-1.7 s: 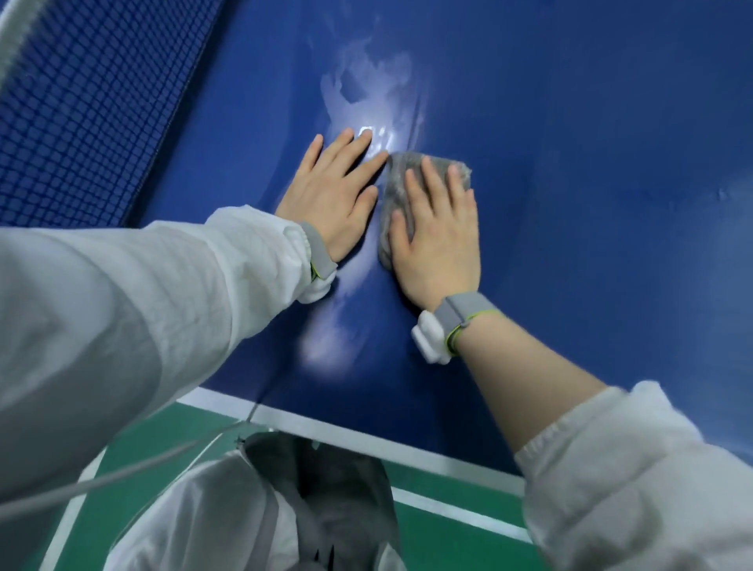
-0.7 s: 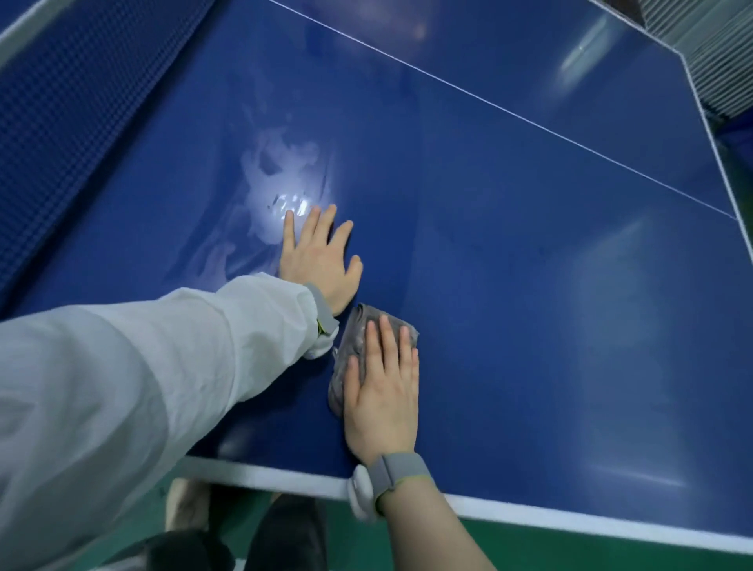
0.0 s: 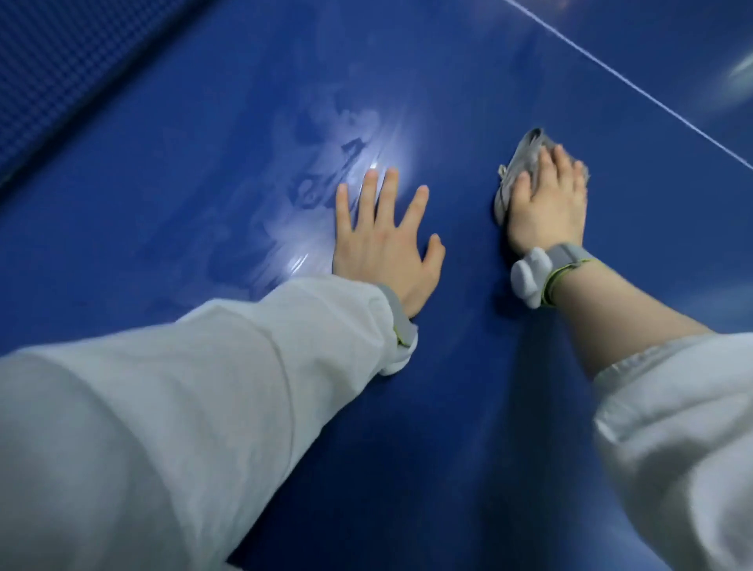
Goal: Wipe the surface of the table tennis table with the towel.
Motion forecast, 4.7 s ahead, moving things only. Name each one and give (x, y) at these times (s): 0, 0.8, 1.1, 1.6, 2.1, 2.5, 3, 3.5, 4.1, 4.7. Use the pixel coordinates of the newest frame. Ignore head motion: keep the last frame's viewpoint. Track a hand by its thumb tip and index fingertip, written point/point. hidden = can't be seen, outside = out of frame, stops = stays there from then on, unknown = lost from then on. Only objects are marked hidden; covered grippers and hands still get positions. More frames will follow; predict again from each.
gray folded towel: (537, 179) (450, 386) (494, 303) (545, 84) (566, 110) (551, 286) (532, 350) (598, 118) (641, 206) (416, 524)
left hand: (432, 234)/(420, 184) (447, 234)/(429, 204) (492, 141)/(483, 98) (486, 148)/(471, 111) (493, 147)/(478, 108) (494, 154)/(485, 112) (520, 186)/(512, 140) (509, 195)/(492, 157) (520, 187)/(505, 145) (473, 286)/(483, 245)
right hand: (527, 174)/(547, 151) (428, 380)/(461, 345) (475, 296)/(504, 259) (531, 74)/(540, 54) (553, 98)/(561, 74) (535, 280)/(552, 249) (516, 338)/(535, 309) (589, 102)/(605, 91) (631, 194)/(642, 176) (385, 521)/(417, 465)

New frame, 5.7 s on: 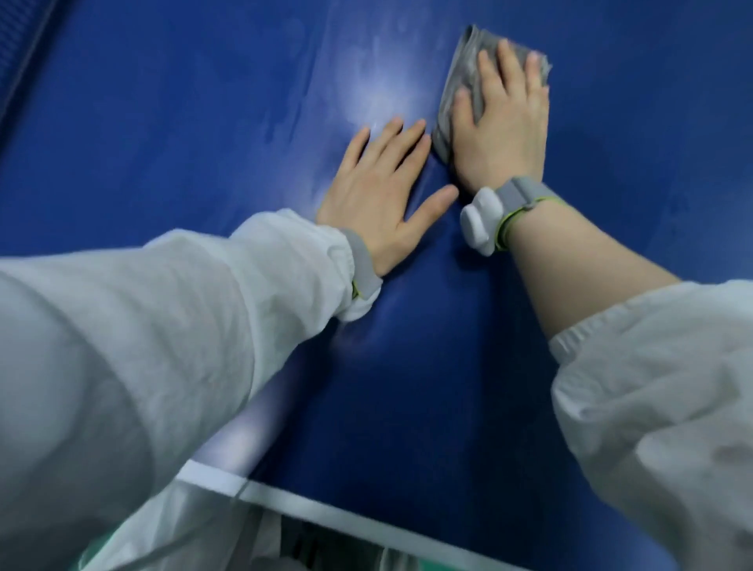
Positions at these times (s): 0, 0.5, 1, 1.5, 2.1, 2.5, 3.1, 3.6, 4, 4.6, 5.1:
gray folded towel: (491, 97) (346, 382) (389, 469) (616, 316) (670, 222) (543, 473) (654, 319) (687, 14) outside (737, 81) (696, 279)
left hand: (446, 186)/(421, 137) (437, 212)/(435, 162) (430, 261)/(423, 221) (529, 262)/(509, 207) (526, 259)/(510, 208) (517, 268)/(503, 221) (646, 144)/(636, 88) (641, 103)/(612, 61) (621, 112)/(597, 75) (647, 98)/(616, 55) (668, 158)/(636, 128)
right hand: (465, 91)/(486, 53) (316, 389)/(336, 343) (365, 457)/(392, 414) (600, 310)/(618, 279) (656, 218)/(672, 186) (517, 475)/(541, 433) (638, 314)/(649, 270) (673, 3)/outside outside (730, 73)/(724, 38) (686, 266)/(661, 236)

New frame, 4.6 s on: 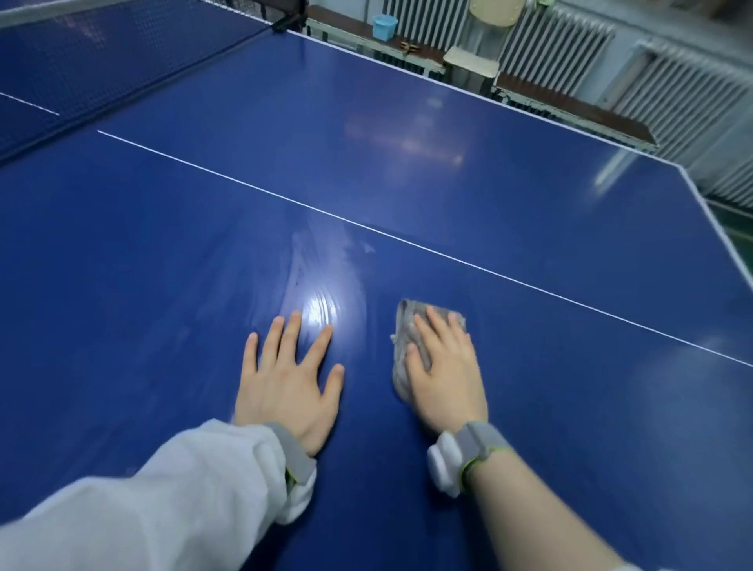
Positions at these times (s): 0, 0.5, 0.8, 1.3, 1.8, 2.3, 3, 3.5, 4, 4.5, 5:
gray folded towel: (428, 348) outside (455, 387) (469, 295) (422, 528) outside (387, 448) outside outside (518, 432) (501, 299)
left hand: (338, 366)/(328, 326) (360, 422)/(355, 384) (363, 414)/(355, 384) (368, 411)/(360, 378) (375, 421)/(364, 373) outside/(289, 533) outside/(293, 522) outside/(294, 531) outside (466, 466)/(433, 416) (467, 458)/(434, 410)
right hand: (414, 344)/(416, 316) (362, 564)/(370, 508) (440, 381)/(445, 350) (457, 284)/(462, 267) (395, 524)/(410, 463) outside (361, 452)/(369, 404) outside outside (503, 425)/(503, 391) (492, 293)/(492, 274)

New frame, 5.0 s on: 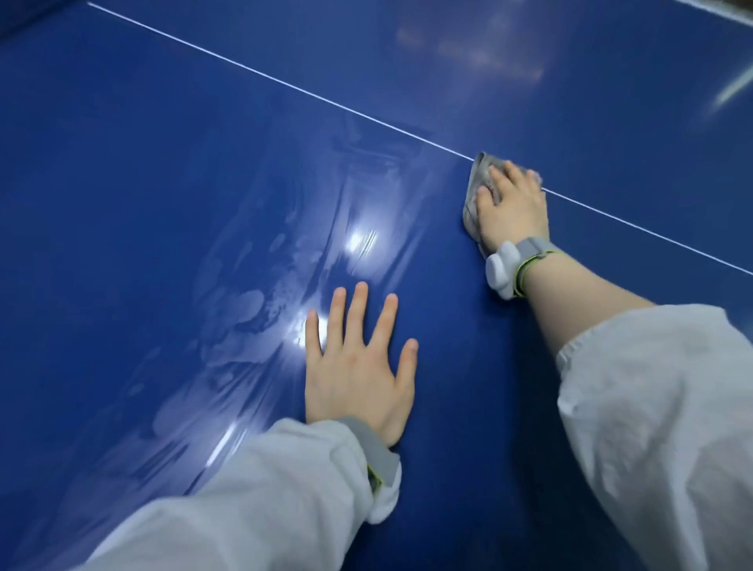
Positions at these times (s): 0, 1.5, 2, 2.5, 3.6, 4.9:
gray folded towel: (498, 198) (582, 362) (551, 221) outside (712, 395) outside
left hand: (408, 343)/(388, 298) (531, 352)/(496, 304) (538, 354)/(503, 305) (505, 483)/(507, 422) (627, 425)/(583, 360) outside
right hand: (485, 189)/(493, 170) (570, 348)/(571, 317) (539, 211)/(533, 193) outside/(623, 532) (698, 389)/(688, 357) outside

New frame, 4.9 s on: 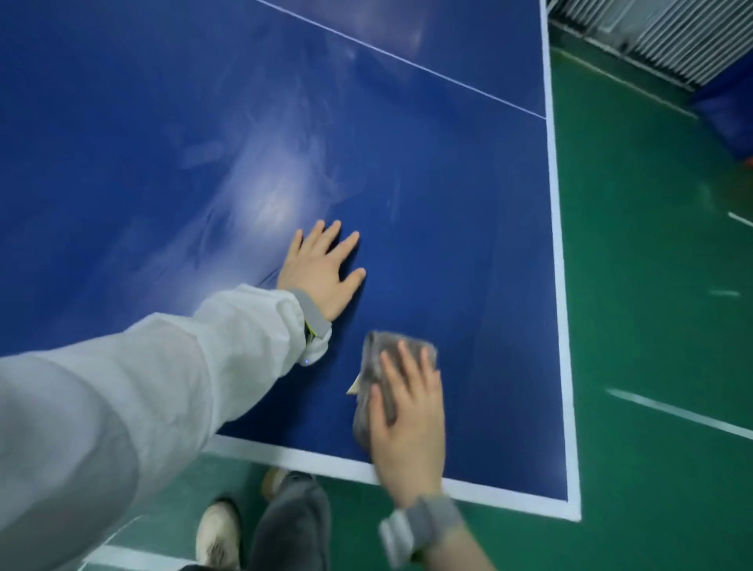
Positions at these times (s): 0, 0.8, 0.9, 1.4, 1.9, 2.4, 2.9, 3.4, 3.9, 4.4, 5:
gray folded towel: (395, 389) (495, 199) (490, 167) (450, 99) (510, 251) (467, 457) (533, 226) (494, 114) (532, 202) (550, 517) (384, 487)
left hand: (360, 267)/(353, 229) (455, 180)/(443, 152) (454, 179)/(438, 152) (454, 185)/(436, 161) (455, 212)/(446, 186) (466, 313)/(451, 278) (491, 191)/(476, 167) (489, 194)/(467, 176) (487, 211)/(477, 186) (442, 396)/(439, 347) (282, 421)/(271, 366)
right hand: (376, 387)/(382, 353) (486, 190)/(485, 177) (483, 158)/(481, 149) (443, 92)/(438, 84) (499, 247)/(496, 231) (450, 455)/(447, 412) (527, 216)/(519, 200) (487, 105)/(484, 95) (523, 195)/(518, 182) (538, 519)/(528, 474) (349, 481)/(365, 436)

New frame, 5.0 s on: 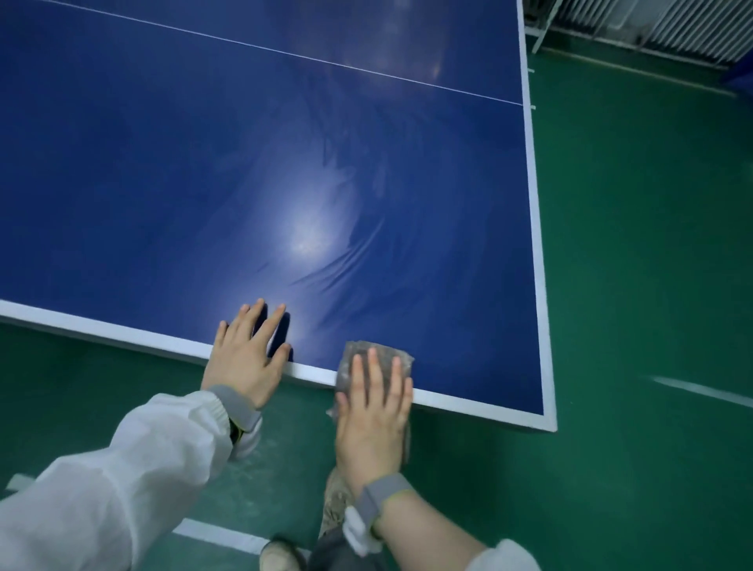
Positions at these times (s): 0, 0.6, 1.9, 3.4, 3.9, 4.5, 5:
gray folded towel: (373, 398) (407, 391) (149, 336) outside outside outside (199, 360)
left hand: (286, 339)/(279, 302) (145, 298)/(138, 262) outside outside outside outside (83, 252)/(131, 218)
right hand: (342, 389)/(358, 360) (398, 404)/(407, 366) (139, 360)/(151, 308) outside unknown

